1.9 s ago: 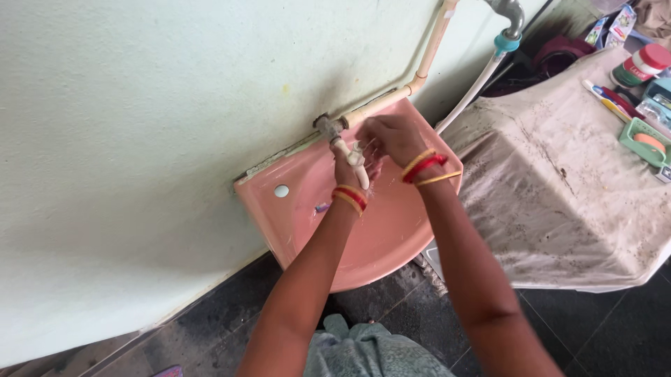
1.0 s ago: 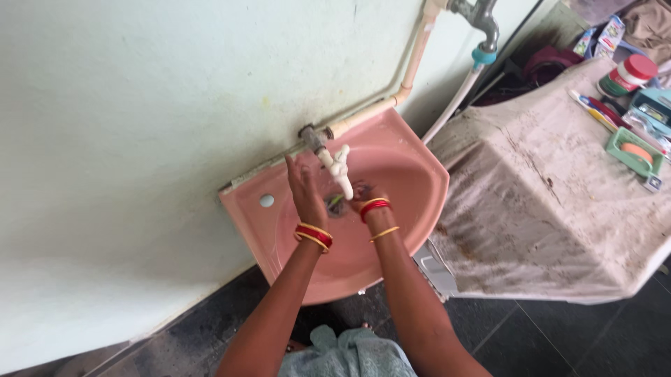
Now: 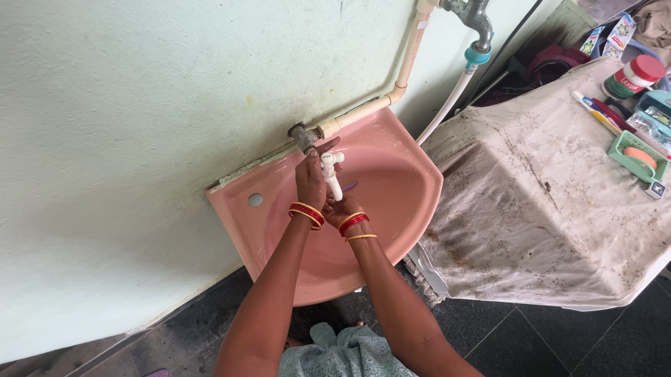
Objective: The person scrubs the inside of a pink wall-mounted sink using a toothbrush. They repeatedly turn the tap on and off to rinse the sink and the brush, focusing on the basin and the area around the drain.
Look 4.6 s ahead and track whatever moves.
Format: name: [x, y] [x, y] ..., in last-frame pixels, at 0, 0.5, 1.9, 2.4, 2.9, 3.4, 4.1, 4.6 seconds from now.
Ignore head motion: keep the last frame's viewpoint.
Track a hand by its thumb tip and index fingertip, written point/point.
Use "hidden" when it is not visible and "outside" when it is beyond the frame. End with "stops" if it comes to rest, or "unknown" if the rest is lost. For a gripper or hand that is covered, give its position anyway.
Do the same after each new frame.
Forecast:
left hand: [314, 149]/[337, 142] [340, 187]/[337, 167] [346, 302]/[349, 263] [438, 201]/[445, 178] [403, 259]/[404, 244] [306, 293]/[330, 272] [305, 288]/[330, 264] [279, 269]/[282, 262]
right hand: [335, 191]/[329, 190] [369, 84]/[375, 95] [330, 181]/[329, 186] [406, 178]/[419, 193] [357, 188]/[348, 197] [339, 206]/[354, 217] [337, 182]/[325, 183] [274, 222]/[264, 226]

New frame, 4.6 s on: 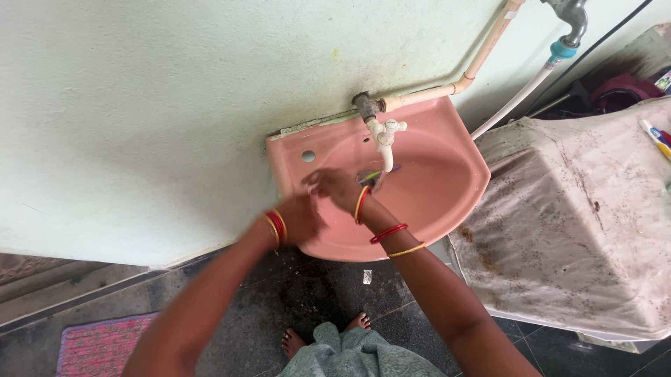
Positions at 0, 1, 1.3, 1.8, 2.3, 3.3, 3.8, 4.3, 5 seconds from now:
purple and green toothbrush: [371, 176] [371, 176] [371, 176] [371, 176] [371, 176] [371, 176] [371, 176] [365, 175] [349, 196]
left hand: [315, 225]/[317, 220] [324, 165]/[346, 148] [333, 164]/[356, 144] [294, 164]/[298, 133] [295, 161]/[276, 135] [302, 170]/[275, 156] [313, 190]/[327, 161] [323, 160]/[351, 139] [332, 149]/[353, 130]
right hand: [319, 179]/[308, 182] [394, 161]/[387, 154] [364, 155]/[364, 162] [387, 168]/[378, 160] [342, 142]/[330, 146] [306, 221]/[315, 185] [394, 208]/[405, 176] [393, 181]/[400, 152] [426, 186]/[413, 160]

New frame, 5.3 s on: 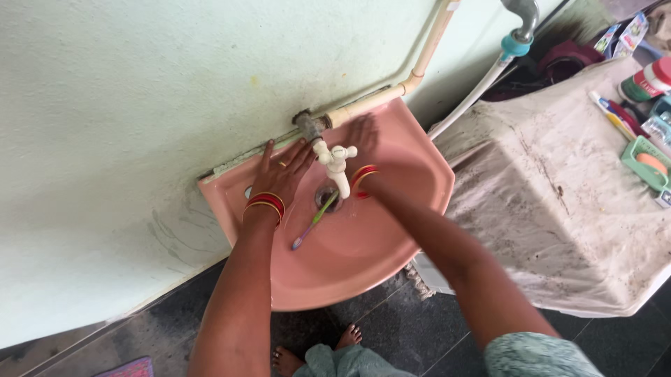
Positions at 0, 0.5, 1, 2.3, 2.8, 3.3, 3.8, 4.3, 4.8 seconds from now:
left hand: [290, 172]/[314, 150] [287, 171]/[310, 148] [301, 175]/[314, 143] [305, 172]/[314, 143] [328, 165]/[329, 155] [316, 126]/[329, 139] [314, 121]/[328, 140] [309, 115]/[335, 130] [331, 201]/[340, 207]
right hand: [354, 159]/[365, 121] [397, 166]/[399, 127] [377, 226]/[381, 216] [374, 134]/[363, 149] [339, 178]/[328, 181] [364, 113]/[360, 103] [383, 112]/[400, 87] [420, 163]/[409, 132] [368, 255]/[376, 253]

